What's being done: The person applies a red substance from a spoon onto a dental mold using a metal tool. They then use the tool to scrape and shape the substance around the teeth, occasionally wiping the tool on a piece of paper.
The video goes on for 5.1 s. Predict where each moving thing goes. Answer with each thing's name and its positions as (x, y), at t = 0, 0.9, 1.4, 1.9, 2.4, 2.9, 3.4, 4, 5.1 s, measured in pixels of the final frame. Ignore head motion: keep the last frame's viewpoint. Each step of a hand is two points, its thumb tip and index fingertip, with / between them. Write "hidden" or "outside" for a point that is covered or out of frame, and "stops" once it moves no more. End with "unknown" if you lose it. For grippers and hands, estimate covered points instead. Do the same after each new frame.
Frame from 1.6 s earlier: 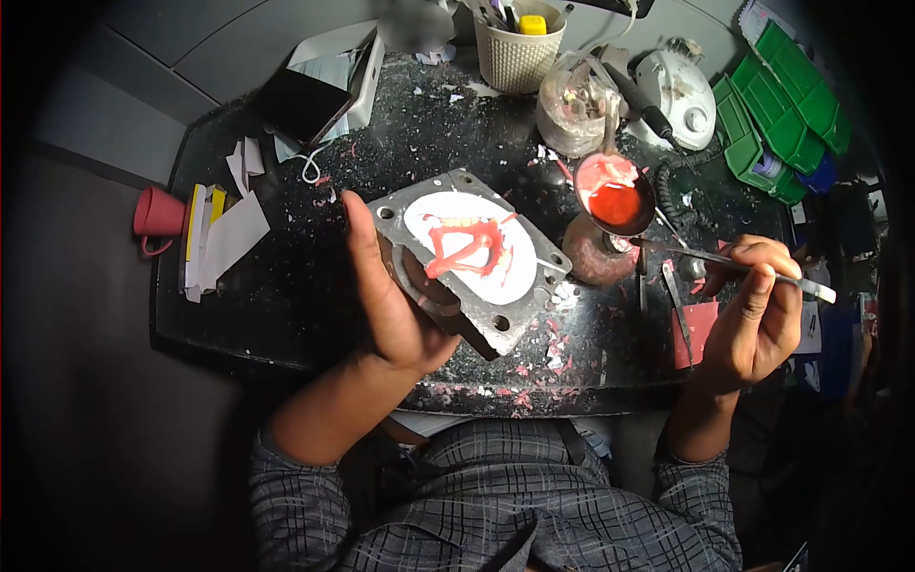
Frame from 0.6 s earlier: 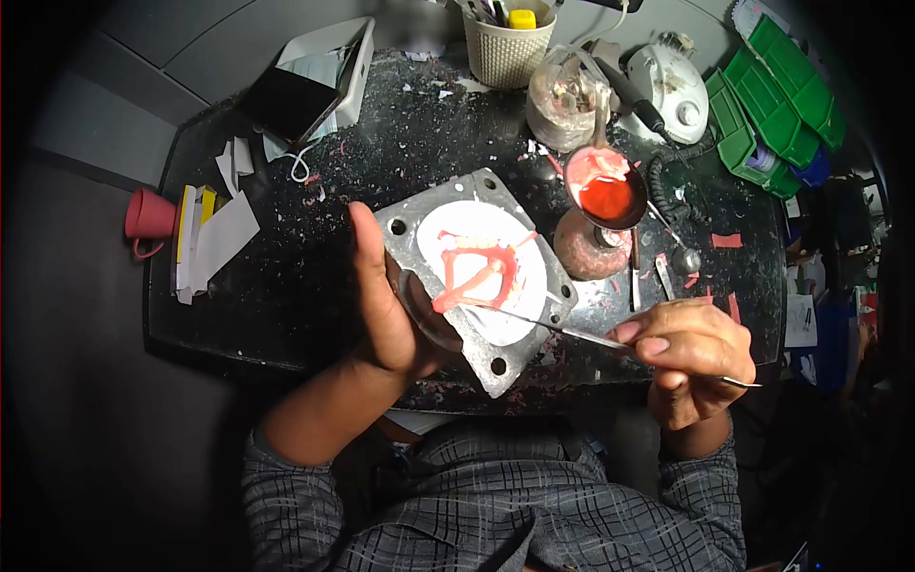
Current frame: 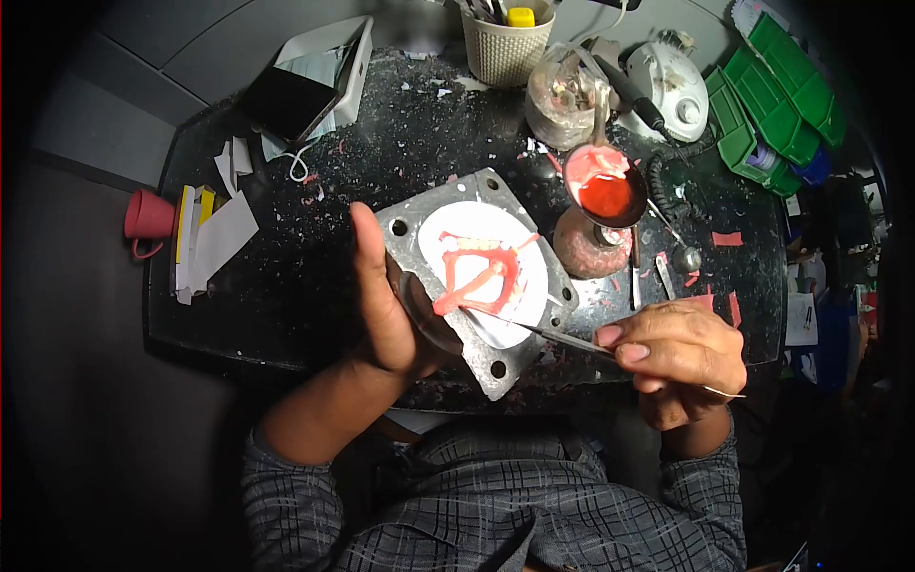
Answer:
metal dental flask with wax denture mold: (478, 277) (460, 284) (455, 271) (462, 282) (462, 285) (469, 289) (473, 291) hidden (454, 291)
long double-ended metal wax knife: (600, 350) (707, 261) (707, 280) (706, 286) (705, 285) (706, 287) (708, 283) (706, 282) (616, 294)
left hand: (322, 211)/(475, 192) (286, 237)/(452, 194) (283, 227)/(455, 183) (296, 211)/(485, 194) (305, 202)/(482, 189) (329, 195)/(490, 199) (337, 195)/(490, 197) unknown
right hand: (620, 368)/(618, 347) (744, 261)/(721, 244) (765, 282)/(737, 266) (763, 282)/(737, 267) (765, 283)/(739, 267) (764, 285)/(739, 267) (766, 278)/(740, 263) (744, 269)/(721, 263) (667, 243)/(671, 260)

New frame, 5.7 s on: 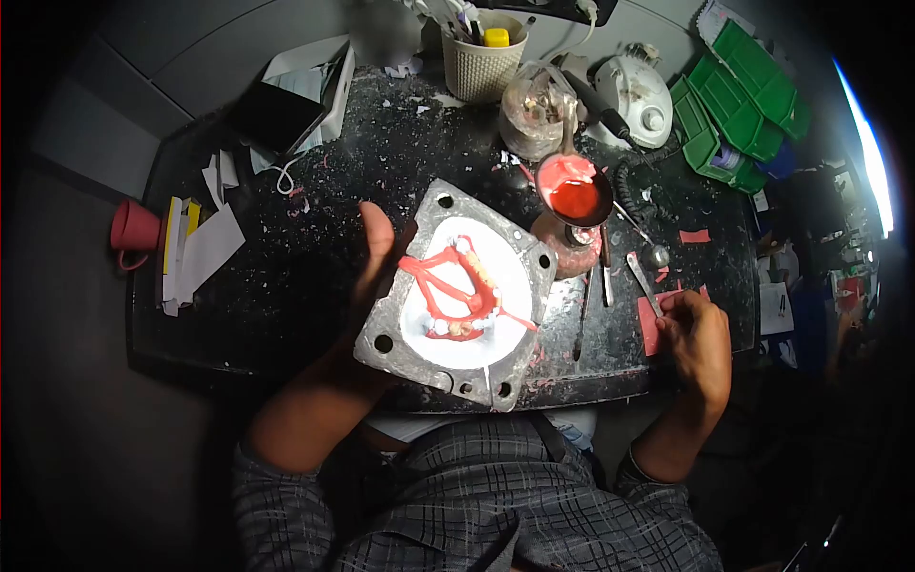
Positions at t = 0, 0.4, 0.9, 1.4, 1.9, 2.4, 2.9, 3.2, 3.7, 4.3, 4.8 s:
metal dental flask with wax denture mold: (460, 295) (452, 301) (451, 328) (460, 344) (460, 343) (458, 350) (456, 351) (457, 352) (459, 351) (467, 358) (470, 348)
flat-handled steel scalpel: (649, 293) (736, 274) (583, 386) (563, 376) (565, 373) (572, 372) (575, 370) (582, 369) (600, 361) (607, 356) (608, 339)
left hand: (351, 204)/(480, 201) (365, 203)/(541, 271) (363, 209)/(539, 281) (373, 234)/(513, 268) (377, 243)/(516, 258) (384, 241)/(512, 274) (378, 247)/(514, 273) (384, 246)/(517, 276) (385, 235)/(533, 275) (414, 223)/(527, 299) (398, 226)/(538, 256)
right hand: (666, 319)/(671, 307) (708, 292)/(710, 289) (532, 364)/(542, 345) (511, 358)/(512, 340) (515, 349)/(516, 337) (525, 347)/(521, 333) (537, 355)/(533, 329) (542, 351)/(540, 328) (561, 349)/(554, 318) (588, 377)/(570, 316) (571, 335)/(569, 298)

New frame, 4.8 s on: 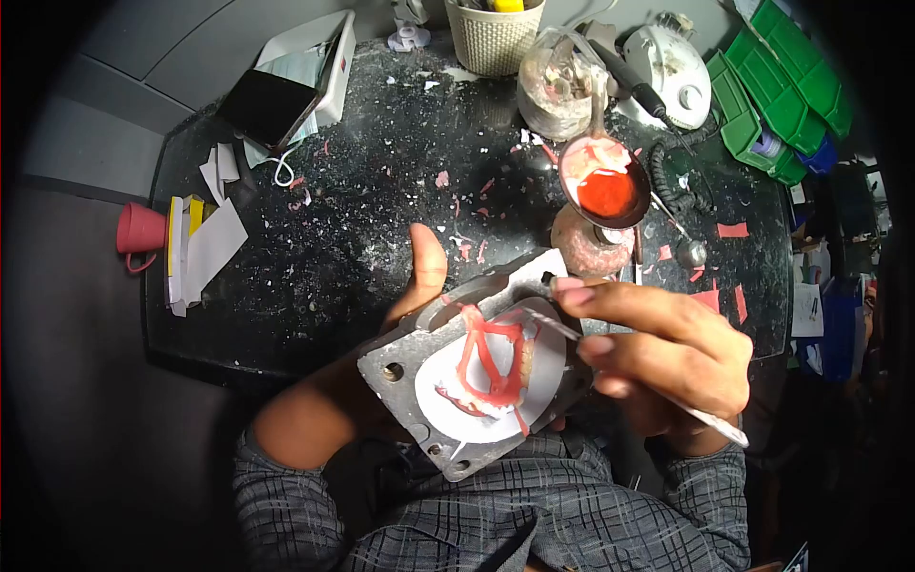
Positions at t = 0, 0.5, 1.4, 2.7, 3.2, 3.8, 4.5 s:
metal dental flask with wax denture mold: (479, 368) (492, 369) (463, 349) (464, 351) (461, 344) (468, 333) (469, 332)
flat-handled steel scalpel: (635, 375) (583, 340) (593, 396) (597, 383) (605, 378) (611, 373) (611, 372)
left hand: (399, 224)/(560, 264) (425, 235)/(572, 278) (360, 231)/(541, 263) (373, 225)/(534, 268) (361, 225)/(527, 256) (361, 222)/(523, 241) (371, 220)/(524, 241)
right hand: (589, 385)/(592, 331) (571, 368)/(556, 320) (537, 384)/(531, 356) (545, 375)/(536, 342) (544, 355)/(542, 333) (552, 340)/(550, 321) (543, 346)/(546, 322)

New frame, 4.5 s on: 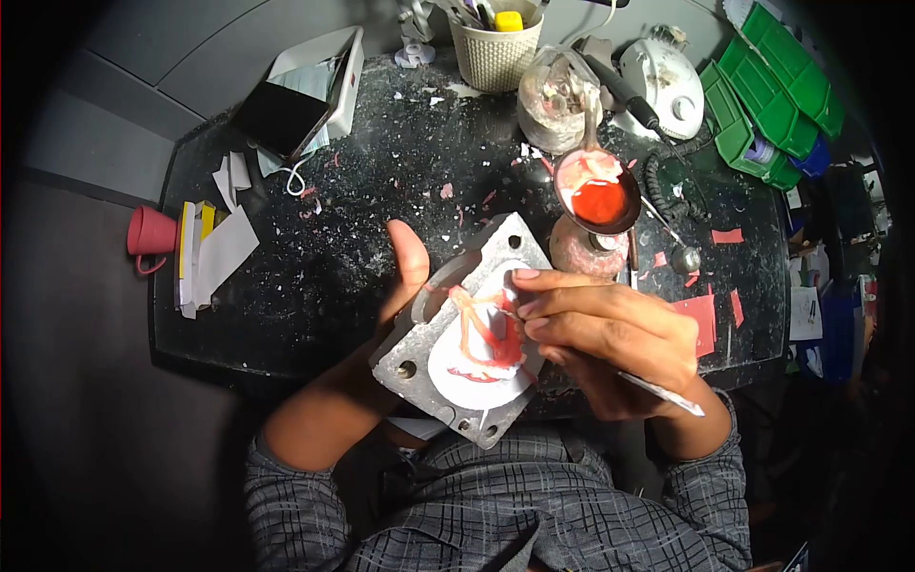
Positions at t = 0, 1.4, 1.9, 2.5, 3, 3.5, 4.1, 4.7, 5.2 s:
flat-handled steel scalpel: (603, 365) (602, 358) (676, 352) (593, 406) (602, 388) (606, 386) (695, 367) (593, 390) (575, 407)
left hand: (381, 227)/(523, 248) (371, 226)/(518, 237) (367, 236)/(523, 249) (368, 239)/(531, 268) (355, 241)/(539, 260) (360, 234)/(529, 254) (348, 217)/(537, 254) (372, 239)/(538, 269) (336, 241)/(545, 244)
right hand: (540, 342)/(541, 317) (542, 329)/(541, 306) (630, 402)/(628, 315) (529, 404)/(532, 365) (538, 361)/(542, 341) (537, 362)/(547, 339) (662, 379)/(634, 325) (531, 379)/(541, 350) (509, 398)/(514, 371)

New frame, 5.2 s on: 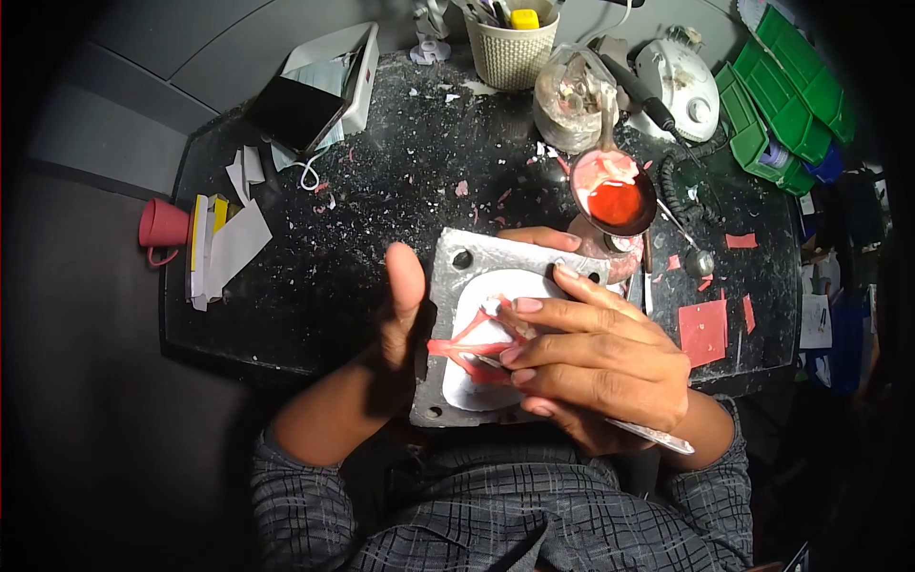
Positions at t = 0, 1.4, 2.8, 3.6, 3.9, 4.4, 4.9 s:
metal dental flask with wax denture mold: (500, 332) (498, 328) (494, 317) (497, 319) (499, 316) (487, 311) (491, 315)
flat-handled steel scalpel: (586, 409) (582, 400) (593, 386) (598, 383) (599, 378) (710, 336) (672, 390)
left hand: (350, 237)/(561, 244) (368, 223)/(557, 253) (380, 217)/(545, 236) (395, 235)/(538, 216) (390, 243)/(535, 213) (363, 215)/(527, 212) (372, 205)/(552, 236)
right hand: (520, 398)/(527, 371) (525, 379)/(524, 361) (541, 350)/(544, 342) (548, 344)/(549, 338) (550, 342)/(549, 333) (673, 351)/(674, 303) (592, 422)/(610, 352)

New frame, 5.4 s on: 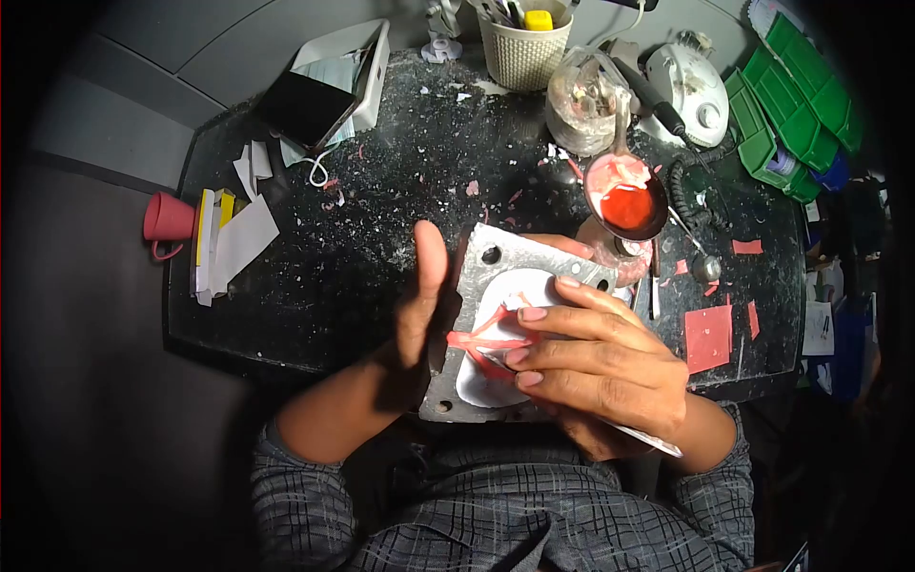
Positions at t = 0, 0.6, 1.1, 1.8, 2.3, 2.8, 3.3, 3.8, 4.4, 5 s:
left hand: (396, 214)/(570, 253) (362, 228)/(559, 225) (351, 235)/(542, 211) (391, 220)/(570, 238) (382, 220)/(577, 252) (385, 220)/(574, 247) (392, 217)/(573, 250) (389, 218)/(570, 252) (401, 212)/(567, 250) (408, 209)/(564, 247)
right hand: (544, 408)/(527, 370) (532, 387)/(520, 367) (534, 389)/(519, 365) (539, 402)/(530, 378) (532, 398)/(523, 374) (530, 393)/(524, 373) (536, 382)/(527, 370) (543, 380)/(532, 370) (537, 390)/(531, 374) (539, 376)/(534, 360)

